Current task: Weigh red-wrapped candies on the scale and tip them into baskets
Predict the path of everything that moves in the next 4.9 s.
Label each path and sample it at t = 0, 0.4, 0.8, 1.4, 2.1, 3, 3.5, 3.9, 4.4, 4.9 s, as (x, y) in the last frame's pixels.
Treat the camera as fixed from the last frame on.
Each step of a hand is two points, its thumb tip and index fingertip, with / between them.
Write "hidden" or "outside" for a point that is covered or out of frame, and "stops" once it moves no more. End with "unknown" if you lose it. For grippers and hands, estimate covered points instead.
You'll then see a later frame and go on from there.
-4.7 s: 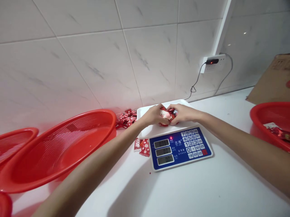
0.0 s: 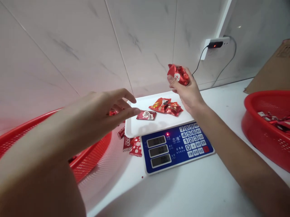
bunch of red-wrapped candies: (174, 84) (166, 103) (165, 97) (165, 99) (162, 99) (159, 110) stops
small handful of red candies: hidden hidden hidden hidden hidden hidden hidden hidden (171, 103) (187, 83)
left hand: (138, 111)/(133, 108) (144, 116)/(136, 117) (151, 100)/(147, 87) (151, 96)/(149, 93) (161, 94)/(155, 94) (133, 82)/(130, 80) (135, 87)/(134, 87) (149, 90)/(147, 91) (147, 98)/(146, 99) (163, 94)/(157, 91)
right hand: (166, 76)/(171, 69) (162, 104)/(165, 94) (154, 98)/(163, 94) (161, 82)/(164, 91) (158, 95)/(156, 96) unknown

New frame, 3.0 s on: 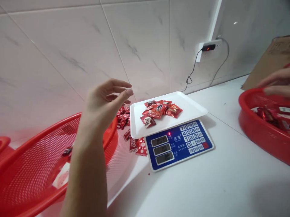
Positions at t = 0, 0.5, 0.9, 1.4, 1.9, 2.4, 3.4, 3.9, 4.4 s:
small handful of red candies: hidden hidden hidden (170, 105) (182, 88) (172, 101) (197, 86) (178, 95) hidden
left hand: (136, 91)/(133, 89) (138, 94)/(137, 94) (150, 97)/(148, 97) (149, 103)/(147, 103) (162, 99)/(157, 96) (175, 105)/(169, 95) (150, 95)/(152, 91) (176, 122)/(180, 128) (157, 104)/(161, 105)

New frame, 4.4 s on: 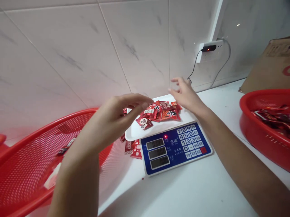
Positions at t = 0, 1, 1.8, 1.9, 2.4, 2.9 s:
left hand: (150, 105)/(155, 107) (150, 118)/(147, 103) (153, 124)/(159, 112) (154, 124)/(158, 113) (169, 121)/(159, 98) (165, 113)/(161, 101)
right hand: (168, 90)/(169, 83) (242, 108)/(246, 93) (161, 125)/(153, 103) (157, 121)/(155, 105) (162, 125)/(157, 92) (167, 119)/(162, 93)

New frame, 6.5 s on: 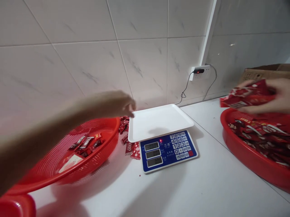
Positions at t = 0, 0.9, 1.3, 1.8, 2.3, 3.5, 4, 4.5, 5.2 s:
bunch of red and orange candies: (247, 95) (176, 100) (172, 103) (168, 109) (161, 113) (156, 122) stops
handful of pink and red candy packets: hidden hidden hidden hidden hidden hidden hidden (204, 103) (188, 95)
right hand: (229, 108)/(231, 99) (168, 91)/(171, 89) (170, 91)/(173, 91) (172, 95)/(174, 94) (162, 99)/(162, 97) unknown

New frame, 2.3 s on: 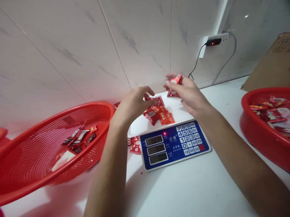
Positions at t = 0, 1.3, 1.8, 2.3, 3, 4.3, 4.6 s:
bunch of red and orange candies: (165, 99) (158, 111) stops
handful of pink and red candy packets: hidden hidden hidden (234, 79) (206, 70) (206, 68) (195, 70)
left hand: (154, 100)/(155, 97) (148, 106)/(145, 104) (148, 104)/(146, 101) (148, 96)/(147, 94) (151, 94)/(148, 95) (156, 89)/(150, 85) (160, 78)/(157, 79)

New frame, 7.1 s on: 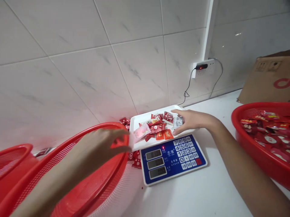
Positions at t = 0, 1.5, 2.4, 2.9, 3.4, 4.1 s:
bunch of red and orange candies: (159, 125) hidden (97, 171) stops
handful of dark red candy packets: hidden hidden hidden (279, 136) (227, 125) (161, 112)
right hand: (172, 136)/(170, 111) (117, 152)/(112, 141) unknown

